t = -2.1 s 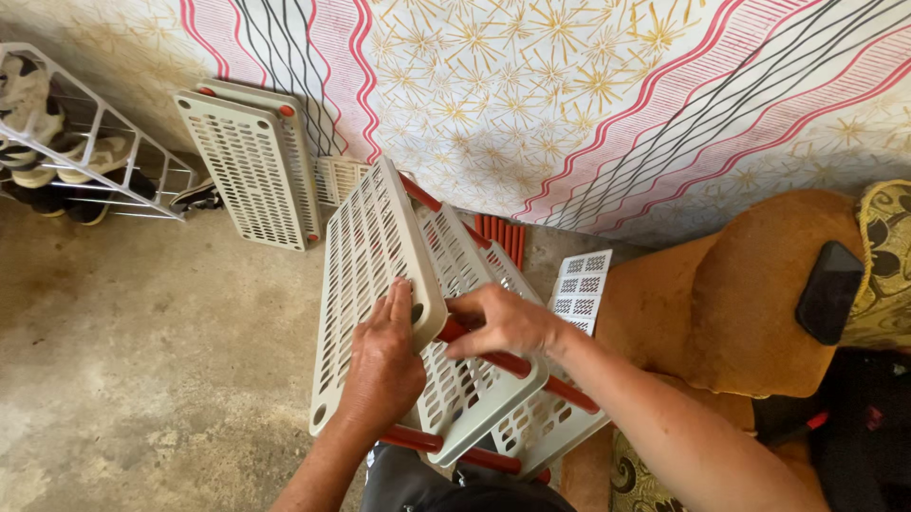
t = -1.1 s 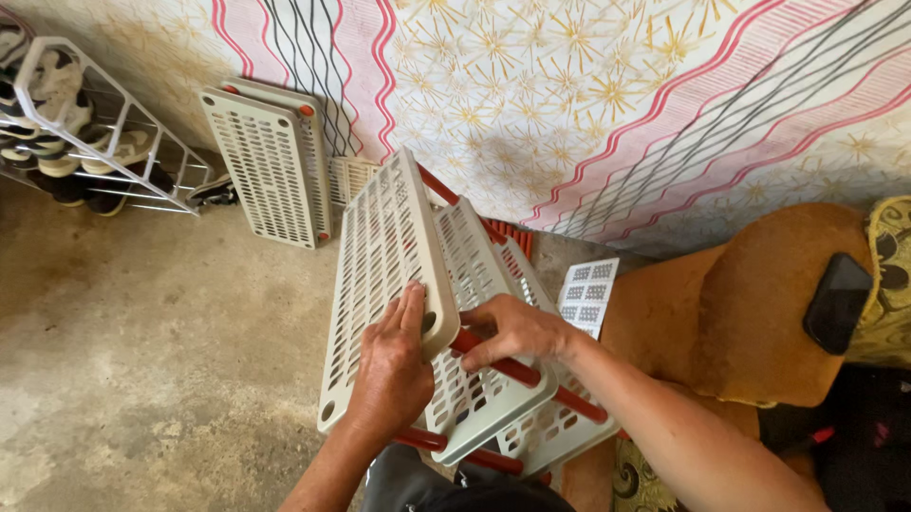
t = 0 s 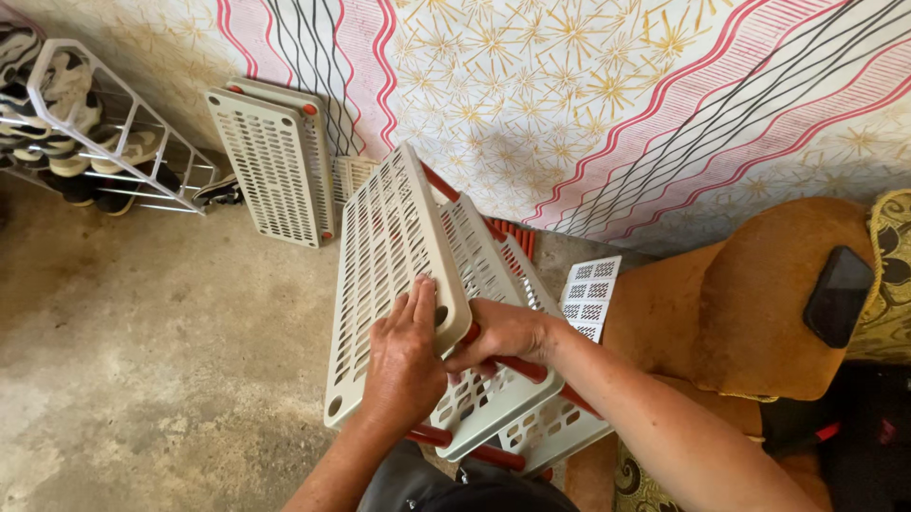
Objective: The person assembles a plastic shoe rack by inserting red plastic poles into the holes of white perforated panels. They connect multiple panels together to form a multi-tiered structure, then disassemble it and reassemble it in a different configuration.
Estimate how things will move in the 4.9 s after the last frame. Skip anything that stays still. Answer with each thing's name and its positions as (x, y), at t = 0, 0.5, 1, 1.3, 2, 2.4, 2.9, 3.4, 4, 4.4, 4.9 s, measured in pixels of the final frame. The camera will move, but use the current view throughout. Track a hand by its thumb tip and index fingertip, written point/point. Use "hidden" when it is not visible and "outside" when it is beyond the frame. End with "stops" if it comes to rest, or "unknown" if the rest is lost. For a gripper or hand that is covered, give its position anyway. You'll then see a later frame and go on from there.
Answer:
white plastic shoe rack with red poles: (453, 313) (464, 309) (450, 305) (442, 303) (458, 306) (467, 309) (448, 284) (453, 259) (463, 255) (484, 282) (443, 307)
left hand: (441, 362)/(424, 279) (417, 350)/(424, 284) (411, 356)/(417, 287) (409, 353)/(408, 287) (434, 360)/(409, 295) (419, 254)/(380, 235) (380, 272)/(358, 244) (361, 330)/(343, 240) (409, 256)/(339, 171) (374, 276)/(349, 204) (375, 290)/(364, 228)
right hand: (452, 366)/(446, 360) (454, 349)/(454, 344) (446, 341)/(439, 335) (446, 332)/(442, 325) (454, 368)/(457, 358) (445, 382)/(436, 356) (435, 441)/(412, 395) (503, 202)/(498, 211) (487, 290)/(486, 268) (480, 330)/(482, 321) (462, 344)/(463, 326)

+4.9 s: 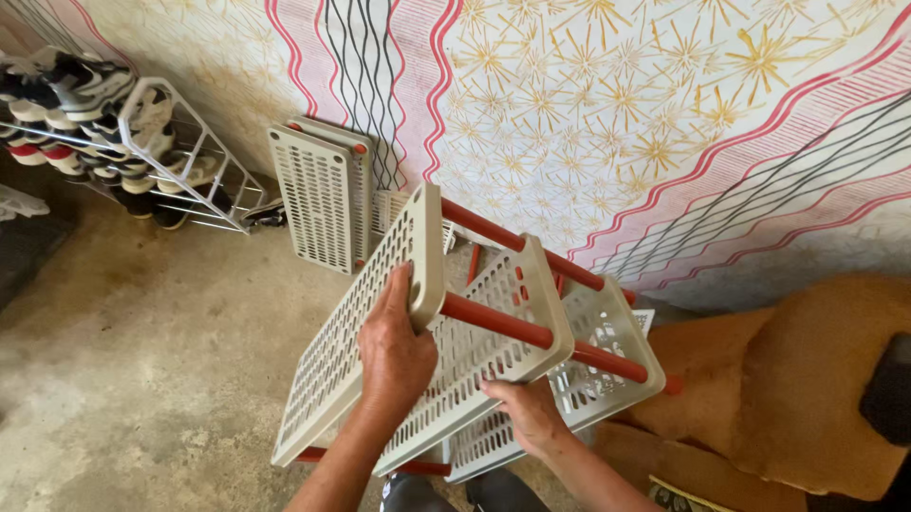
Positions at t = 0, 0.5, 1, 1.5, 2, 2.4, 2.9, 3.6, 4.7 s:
white plastic shoe rack with red poles: (470, 348) (428, 357) (434, 394) (463, 397) (465, 397) (457, 394) (467, 394) (460, 397) (476, 397)
left hand: (407, 328)/(401, 268) (383, 337)/(391, 273) (452, 395)/(443, 322) (446, 362)/(465, 318) (483, 351)/(509, 303) (486, 342)/(506, 312) (505, 363)/(520, 307) (503, 360)/(514, 311) (502, 353)/(517, 313)
right hand: (486, 386)/(488, 368) (522, 388)/(510, 362) (439, 443)/(428, 426) (463, 394)/(466, 384) (500, 406)/(483, 400) (507, 369)/(514, 357) (498, 391)/(490, 390) (512, 381)/(506, 371) (501, 396)/(487, 389)

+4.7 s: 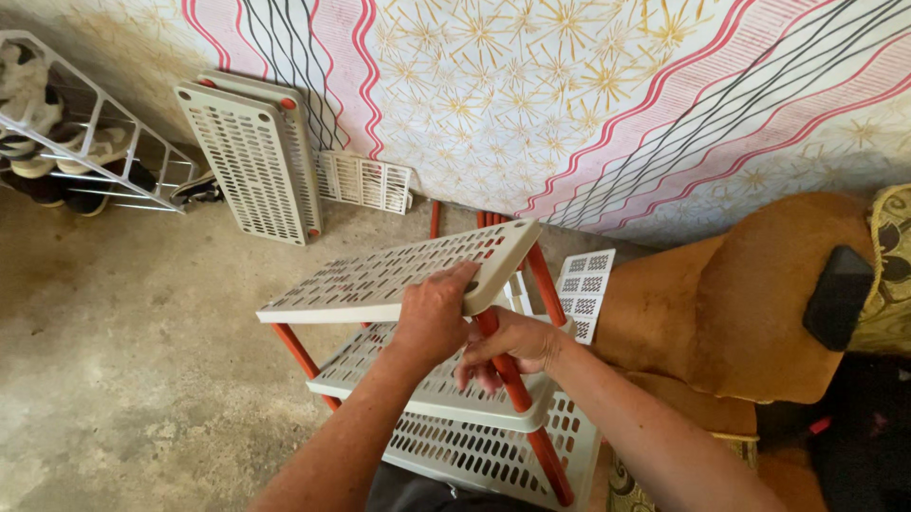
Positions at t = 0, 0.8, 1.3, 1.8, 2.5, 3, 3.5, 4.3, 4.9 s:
white plastic shoe rack with red poles: (441, 363) (449, 365) (467, 359) (463, 355) (476, 347) (468, 352) (467, 350) (477, 350) (483, 350)
left hand: (465, 314)/(475, 271) (462, 306)/(482, 270) (469, 307)/(493, 266) (482, 305)/(492, 273) (462, 303)/(491, 260) (483, 325)/(493, 267) (462, 306)/(488, 266) (467, 314)/(487, 267) (474, 313)/(497, 263)
right hand: (467, 359)/(452, 354) (472, 349)/(475, 341) (470, 335)/(476, 340) (497, 333)/(468, 322) (476, 330)/(480, 323) (478, 353)/(457, 349) (472, 325)/(476, 318) (462, 342)/(470, 341) (501, 335)/(478, 327)

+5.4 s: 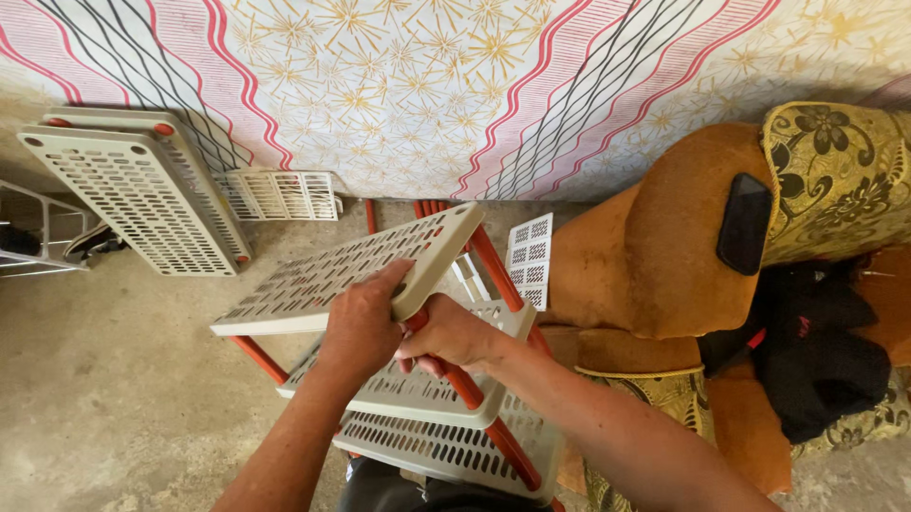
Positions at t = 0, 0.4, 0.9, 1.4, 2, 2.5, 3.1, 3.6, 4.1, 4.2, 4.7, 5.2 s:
left hand: (398, 318)/(410, 263) (383, 318)/(402, 264) (394, 320)/(411, 262) (375, 315)/(399, 263) (394, 328)/(396, 262) (373, 316)/(391, 264) (391, 331)/(393, 269) (374, 315)/(388, 268) (392, 321)/(404, 266) (392, 326)/(405, 269) (395, 315)/(396, 267) (376, 319)/(399, 269)
right hand: (399, 351)/(396, 343) (395, 350)/(394, 344) (404, 372)/(394, 371) (407, 332)/(408, 327) (386, 363)/(382, 353) (391, 337)/(398, 331) (389, 366)/(378, 360) (385, 341)/(395, 341) (406, 361)/(385, 367) (395, 366)/(385, 367) (389, 336)/(390, 327) (408, 362)/(399, 357)

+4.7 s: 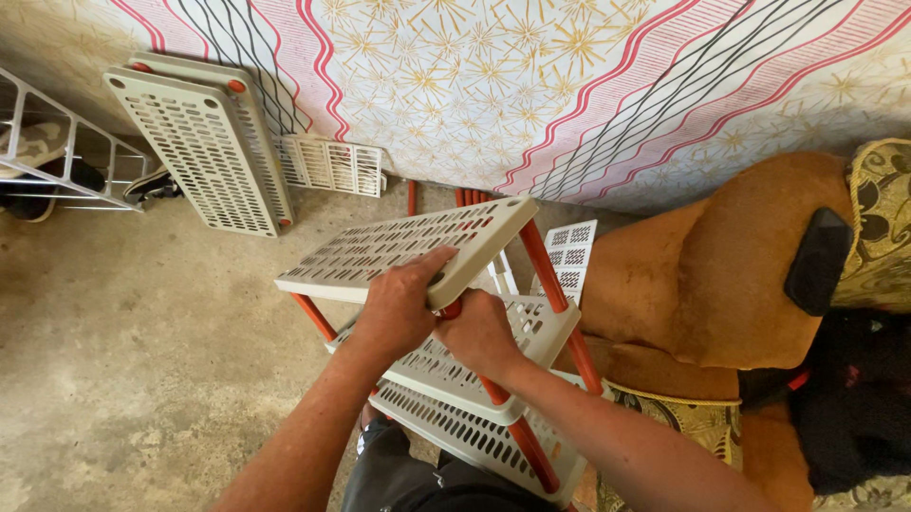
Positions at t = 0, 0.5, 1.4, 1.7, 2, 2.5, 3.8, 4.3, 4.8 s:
white plastic shoe rack with red poles: (453, 341) (441, 345) (449, 347) (445, 351) (445, 348) (451, 347) (446, 342) (447, 345) (431, 350)
left hand: (445, 298)/(454, 250) (426, 300)/(456, 253) (439, 311)/(448, 257) (431, 308)/(456, 259) (443, 319)/(452, 260) (438, 314)/(456, 257) (415, 308)/(441, 254) (427, 307)/(449, 254) (415, 306)/(437, 259)
right hand: (434, 319)/(436, 310) (455, 348)/(444, 341) (443, 348)/(426, 336) (447, 353)/(433, 348) (434, 346)/(432, 336) (434, 349)/(434, 341) (428, 349)/(428, 339) (430, 359)/(427, 358) (420, 346)/(420, 342)

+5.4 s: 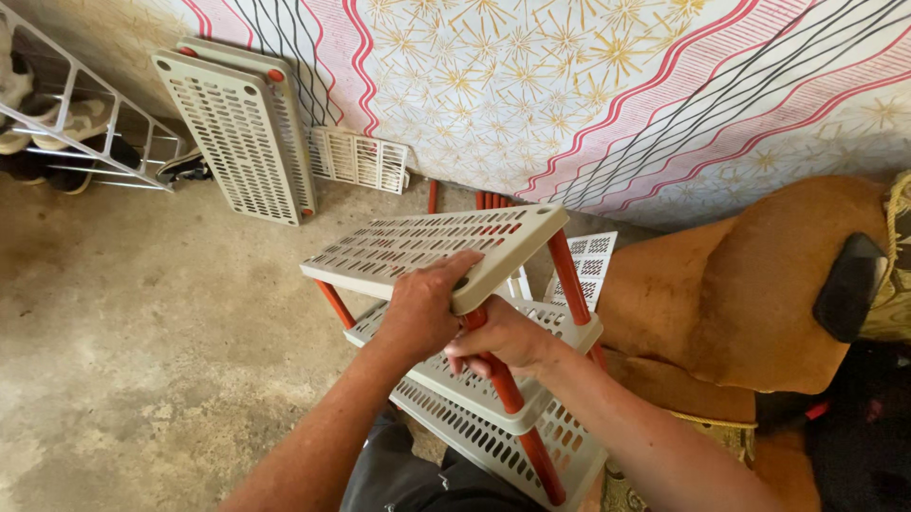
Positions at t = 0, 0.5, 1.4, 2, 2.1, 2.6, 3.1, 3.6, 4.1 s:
white plastic shoe rack with red poles: (467, 346) (468, 348) (472, 318) (462, 330) (463, 331) (483, 333) (476, 329) (489, 332) (525, 340)
left hand: (462, 307)/(478, 257) (467, 309)/(480, 254) (461, 314)/(472, 257) (471, 354)/(467, 258) (459, 317)/(466, 257) (455, 308)/(467, 255) (432, 320)/(437, 255) (455, 254)/(464, 225) (457, 292)/(480, 232)
right hand: (452, 347)/(449, 339) (484, 337)/(457, 331) (449, 357)/(439, 332) (458, 353)/(449, 341) (446, 354)/(443, 339) (454, 328)/(454, 320) (444, 360)/(457, 362) (445, 384)/(463, 387) (518, 301)/(509, 300)

